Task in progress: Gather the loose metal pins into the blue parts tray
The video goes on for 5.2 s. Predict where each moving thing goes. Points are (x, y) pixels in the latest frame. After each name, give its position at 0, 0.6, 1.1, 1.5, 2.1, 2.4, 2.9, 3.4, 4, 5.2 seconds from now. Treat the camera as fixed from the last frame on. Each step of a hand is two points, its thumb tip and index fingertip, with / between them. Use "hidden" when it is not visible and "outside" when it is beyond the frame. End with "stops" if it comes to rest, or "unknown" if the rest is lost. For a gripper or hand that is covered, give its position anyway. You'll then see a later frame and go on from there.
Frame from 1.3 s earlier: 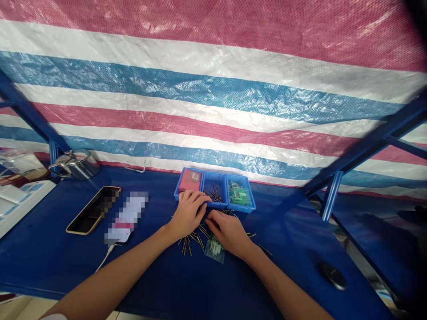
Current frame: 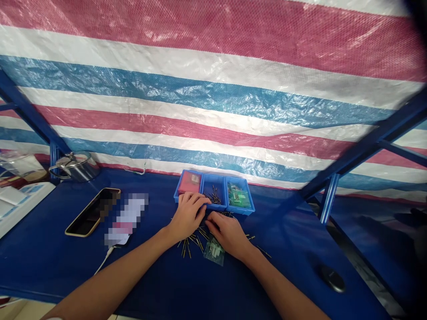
right hand: (208, 221)/(210, 226) (208, 221)/(210, 226) (208, 221)/(210, 225) (208, 221)/(209, 225) (208, 222)/(210, 225) (207, 223)/(209, 225) (208, 220)/(210, 225) (212, 215)/(208, 217) (215, 212)/(213, 213) (216, 212)/(210, 210)

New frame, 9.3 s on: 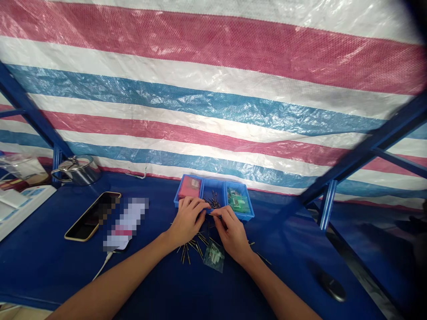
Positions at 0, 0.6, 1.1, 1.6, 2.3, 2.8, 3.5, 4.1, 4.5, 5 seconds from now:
right hand: (217, 216)/(211, 215) (219, 216)/(210, 213) (216, 217)/(206, 213) (216, 218)/(214, 223) (213, 220)/(213, 225) (214, 218)/(207, 220) (221, 214)/(222, 209) (221, 214)/(214, 211) (220, 214)/(213, 207) (217, 216)/(210, 208)

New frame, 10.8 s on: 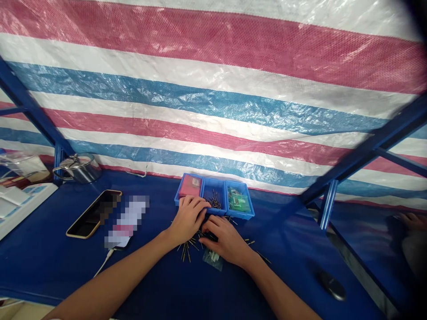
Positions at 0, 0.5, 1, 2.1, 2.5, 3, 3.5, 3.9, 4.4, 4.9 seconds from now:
thin metal pin: hidden (203, 230) (213, 212) (211, 219) (210, 219) (213, 214) (215, 211) (215, 208) stops
right hand: (201, 240)/(204, 236) (207, 228)/(207, 233) (216, 216)/(209, 210) (215, 217)/(215, 221) (213, 217)/(215, 221) (216, 215)/(212, 215) (220, 214)/(212, 211) stops

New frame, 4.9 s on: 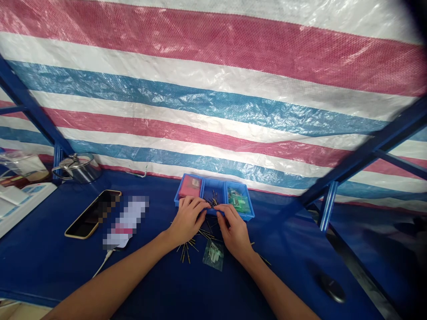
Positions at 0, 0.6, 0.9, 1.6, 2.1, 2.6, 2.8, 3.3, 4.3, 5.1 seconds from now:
thin metal pin: hidden hidden hidden hidden hidden hidden hidden (201, 232) (208, 220) (207, 223)
right hand: (220, 213)/(213, 209) (220, 214)/(212, 211) (220, 213)/(212, 210) (218, 214)/(212, 208) (217, 216)/(211, 211) (201, 237)/(203, 228) (199, 243)/(200, 231) (205, 232)/(207, 234) (212, 221)/(207, 224) (213, 223)/(205, 224)

